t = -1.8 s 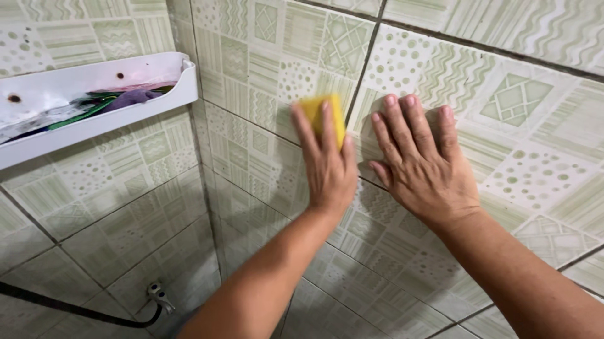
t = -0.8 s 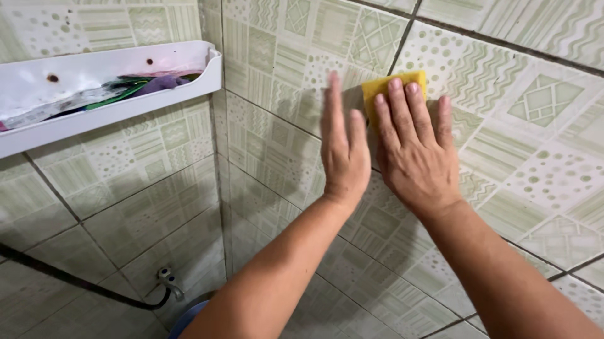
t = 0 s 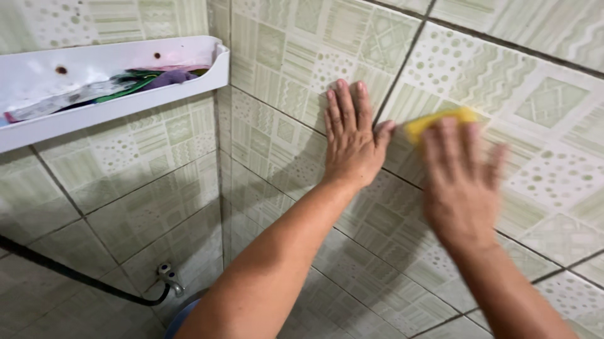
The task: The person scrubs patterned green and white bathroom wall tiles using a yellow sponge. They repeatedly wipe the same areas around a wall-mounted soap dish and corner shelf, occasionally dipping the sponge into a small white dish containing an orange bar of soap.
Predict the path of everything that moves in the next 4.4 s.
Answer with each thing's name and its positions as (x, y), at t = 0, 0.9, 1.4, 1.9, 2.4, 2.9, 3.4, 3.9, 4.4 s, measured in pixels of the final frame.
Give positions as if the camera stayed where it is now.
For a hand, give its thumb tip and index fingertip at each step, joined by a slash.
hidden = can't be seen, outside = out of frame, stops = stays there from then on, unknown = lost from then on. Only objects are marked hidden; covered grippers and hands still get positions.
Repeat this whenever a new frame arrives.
yellow sponge: (442, 132) (478, 115) (520, 82) (571, 116) (531, 157) (451, 161) (456, 138) (464, 145) (522, 154)
left hand: (391, 122)/(357, 83) (414, 148)/(359, 85) (415, 146)/(360, 86) (413, 147)/(362, 87) (411, 149)/(363, 89) (412, 151)/(364, 88) (412, 151)/(369, 92) (410, 132)/(376, 78) (492, 120)/(497, 70)
right hand: (448, 172)/(430, 127) (462, 147)/(460, 113) (496, 130)/(498, 81) (534, 150)/(548, 103) (505, 188)/(515, 148) (456, 189)/(442, 159) (454, 168)/(440, 134) (459, 191)/(452, 145) (486, 187)/(525, 147)

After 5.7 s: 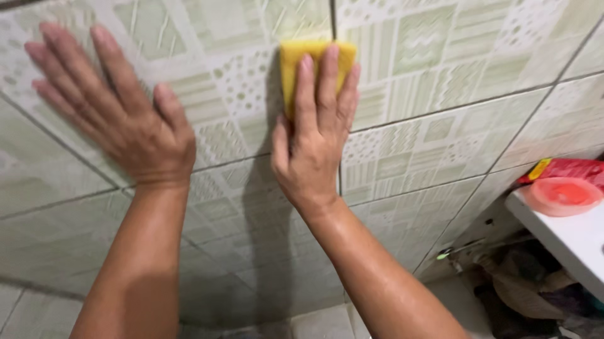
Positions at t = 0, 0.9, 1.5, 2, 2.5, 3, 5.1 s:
yellow sponge: (316, 79) (316, 118) (308, 116) (266, 128) (304, 100) (372, 67) hidden
left hand: (156, 84)/(103, 37) (170, 84)/(101, 44) (167, 87)/(97, 47) (170, 89)/(103, 50) (170, 90)/(102, 49) (170, 90)/(103, 52) (169, 97)/(107, 56)
right hand: (289, 118)/(305, 73) (303, 138)/(307, 109) (299, 138)/(302, 108) (277, 157)/(264, 125) (295, 133)/(298, 105) (336, 109)/(356, 72) (345, 28)/outside

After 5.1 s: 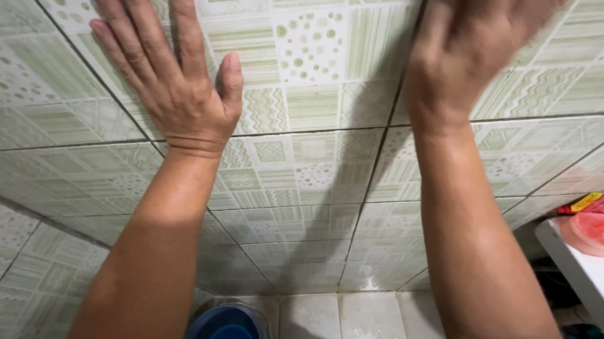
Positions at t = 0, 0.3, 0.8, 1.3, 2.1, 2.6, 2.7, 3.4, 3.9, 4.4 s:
yellow sponge: hidden (400, 101) (527, 85) (474, 81) (435, 160) (297, 196) (327, 195) (361, 200) (338, 170) (366, 123)
left hand: (230, 50)/outside (231, 51)/outside (229, 53)/outside (230, 52)/(178, 0) (228, 56)/(177, 6) (235, 58)/(187, 3) (233, 56)/outside (225, 59)/(180, 10) (224, 52)/(178, 1) (289, 68)/(276, 4)
right hand: (436, 5)/outside (357, 124)/(394, 97) (472, 111)/(529, 85) (430, 113)/(464, 85) (401, 172)/(439, 151) (317, 219)/(292, 196) (340, 214)/(318, 189) (372, 211)/(350, 193) (348, 185)/(327, 164) (358, 158)/(360, 118)

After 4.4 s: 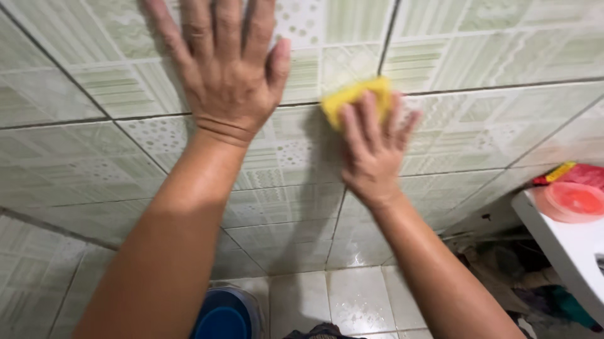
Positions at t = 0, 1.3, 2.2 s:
yellow sponge: (359, 105) (466, 1) hidden
left hand: (282, 46)/outside (273, 46)/outside (260, 5)/outside
right hand: (351, 142)/(354, 100) (420, 49)/outside outside

